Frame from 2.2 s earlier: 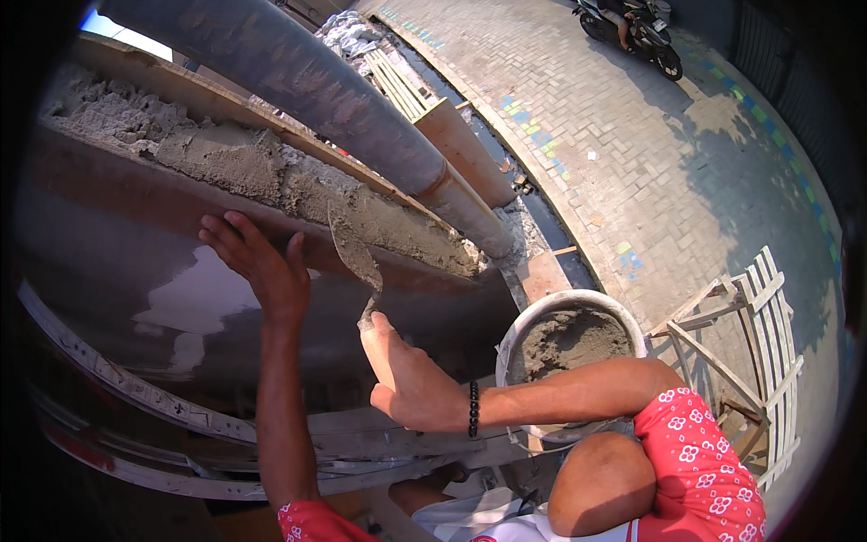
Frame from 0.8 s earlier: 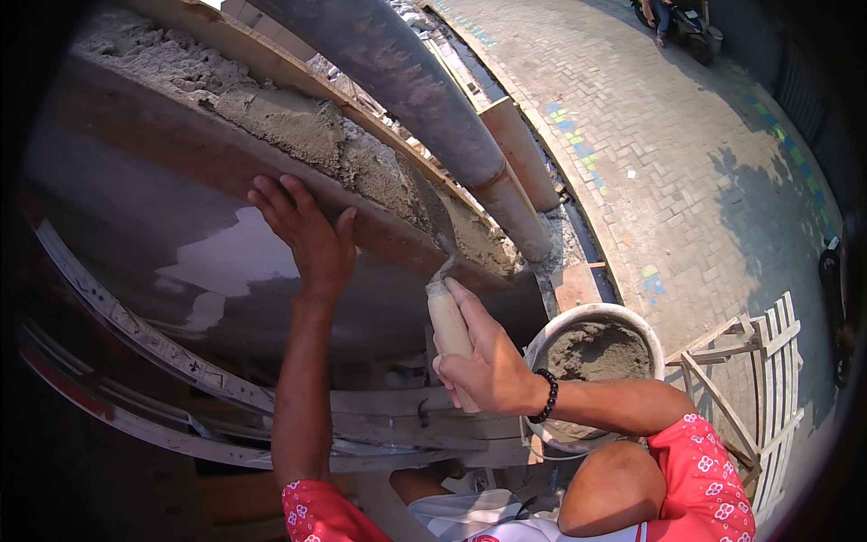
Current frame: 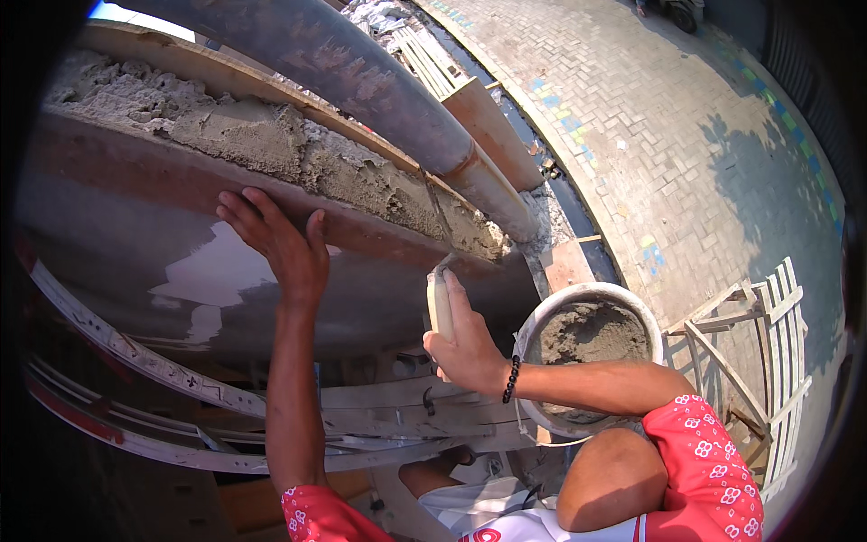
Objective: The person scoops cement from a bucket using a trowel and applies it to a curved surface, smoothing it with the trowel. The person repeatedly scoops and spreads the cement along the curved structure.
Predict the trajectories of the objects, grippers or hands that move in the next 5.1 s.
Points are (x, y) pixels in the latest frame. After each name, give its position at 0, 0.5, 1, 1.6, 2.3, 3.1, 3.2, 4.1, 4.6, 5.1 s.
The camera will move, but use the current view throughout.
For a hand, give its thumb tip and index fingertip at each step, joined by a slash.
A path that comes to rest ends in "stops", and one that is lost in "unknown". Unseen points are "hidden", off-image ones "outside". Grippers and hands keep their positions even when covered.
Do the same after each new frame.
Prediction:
wooden-handled metal trowel: (446, 233) (420, 293) (668, 321) (612, 341) (616, 357) (417, 205) (397, 196) (350, 239) (405, 192) (433, 290)
right hand: (432, 342)/(449, 283) (455, 399)/(448, 329) (728, 367)/(722, 350) (659, 368)/(652, 359) (672, 400)/(650, 376) (418, 289)/(424, 239) (406, 281)/(414, 225) (398, 350)/(380, 290) (411, 285)/(418, 228) (461, 387)/(460, 329)

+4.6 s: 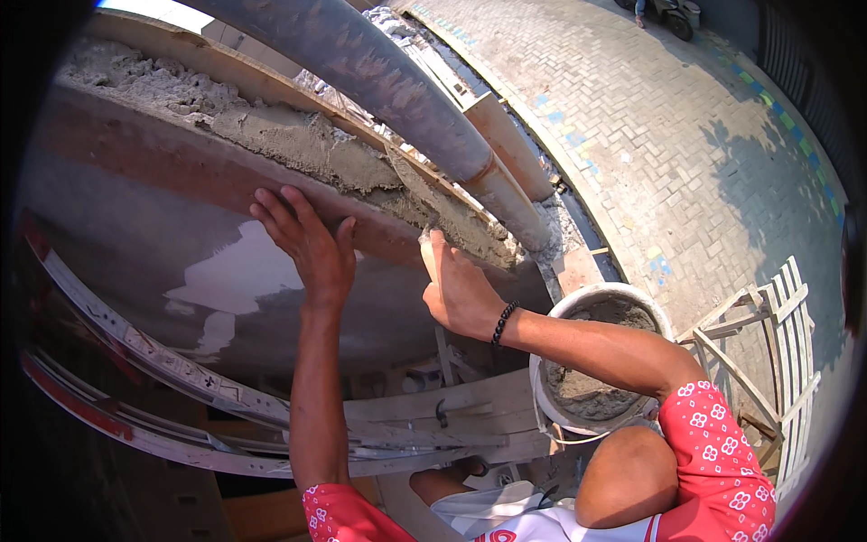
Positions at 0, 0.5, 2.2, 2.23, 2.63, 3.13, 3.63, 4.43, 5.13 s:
wooden-handled metal trowel: (425, 201) (452, 295) (383, 254) (391, 259) (423, 212) (479, 249) (353, 193) (400, 254) (425, 236)
right hand: (432, 289)/(438, 235) (479, 388)/(478, 332) (422, 375)/(411, 299) (430, 371)/(422, 296) (426, 300)/(437, 248) (461, 328)/(474, 278) (367, 324)/(375, 251) (415, 364)/(418, 300) (449, 299)/(434, 289)

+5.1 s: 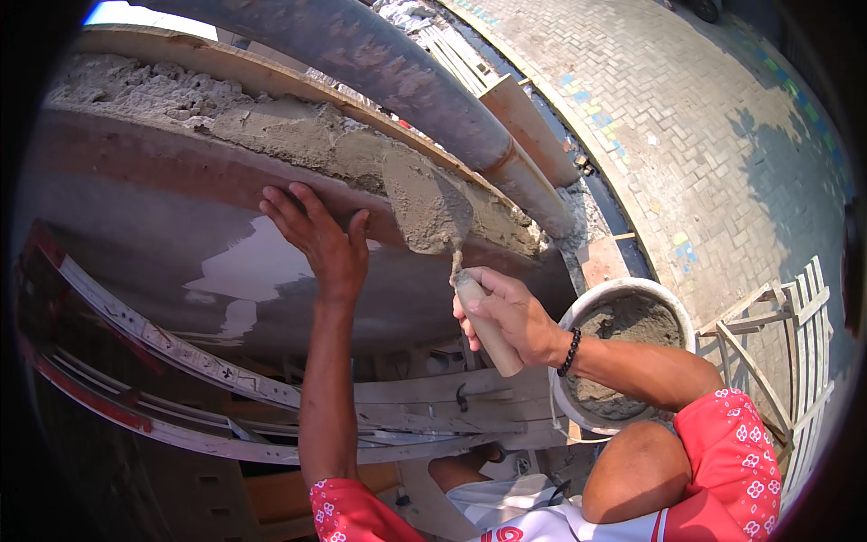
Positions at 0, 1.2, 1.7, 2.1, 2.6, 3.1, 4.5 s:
wooden-handled metal trowel: (442, 228) (420, 200) (511, 277) (479, 287) (530, 246) (542, 246) (528, 252)
right hand: (466, 294)/(451, 281) (451, 219)/(458, 253) (532, 291)/(525, 320) (513, 304)/(517, 328) (532, 251)/(539, 260) (550, 249)/(555, 256) (552, 266)/(558, 270)

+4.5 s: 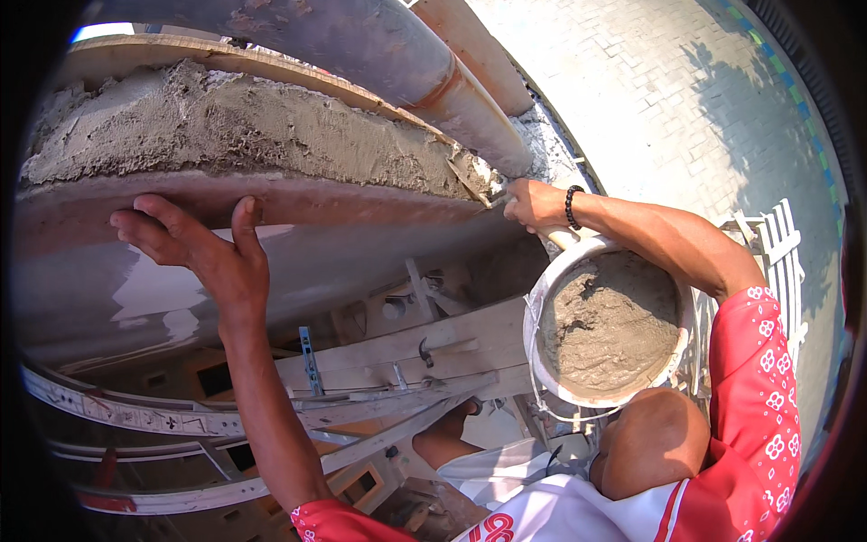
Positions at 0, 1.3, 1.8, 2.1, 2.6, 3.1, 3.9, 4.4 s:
wooden-handled metal trowel: (480, 196) (519, 218) (693, 264) (616, 277) (615, 323) (640, 329) (636, 324) (387, 237)
left hand: (256, 193)/(141, 197) (251, 186)/(140, 190) (490, 296)/(426, 244) (530, 335)/(526, 300) (512, 331)/(526, 298) (509, 321)/(534, 293) (503, 325)/(535, 295) (501, 316)/(519, 292)
right hand: (510, 212)/(518, 216) (573, 259)/(558, 236) (753, 291)/(751, 282) (666, 294)/(670, 287) (659, 347)/(665, 332) (684, 362)/(684, 340) (688, 364)/(679, 342) (529, 384)/(471, 319)

